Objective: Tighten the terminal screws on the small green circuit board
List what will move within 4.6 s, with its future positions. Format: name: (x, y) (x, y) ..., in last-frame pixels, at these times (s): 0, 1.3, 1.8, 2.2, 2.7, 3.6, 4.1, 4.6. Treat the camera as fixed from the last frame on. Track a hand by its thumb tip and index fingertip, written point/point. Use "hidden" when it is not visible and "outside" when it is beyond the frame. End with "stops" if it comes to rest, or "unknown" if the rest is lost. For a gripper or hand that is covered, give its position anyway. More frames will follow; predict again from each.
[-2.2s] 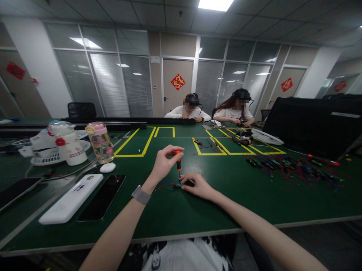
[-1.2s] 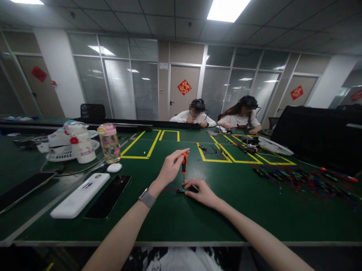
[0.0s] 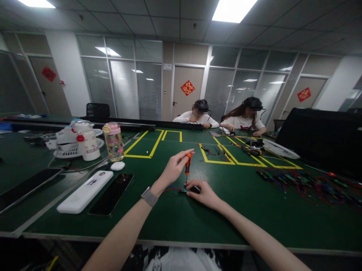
left hand: (189, 157)/(195, 150) (190, 157)/(197, 151) (189, 156)/(196, 152) (195, 163)/(197, 159) (190, 157)/(192, 152) (188, 156)/(195, 153) (188, 156)/(191, 153) (193, 160)/(191, 159)

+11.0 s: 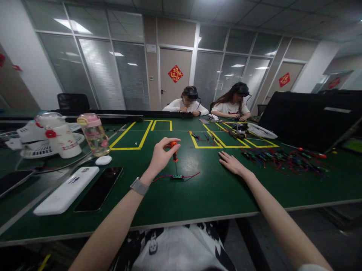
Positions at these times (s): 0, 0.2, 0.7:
right hand: (220, 160)/(219, 153) (224, 159)/(225, 153) (223, 157)/(226, 152)

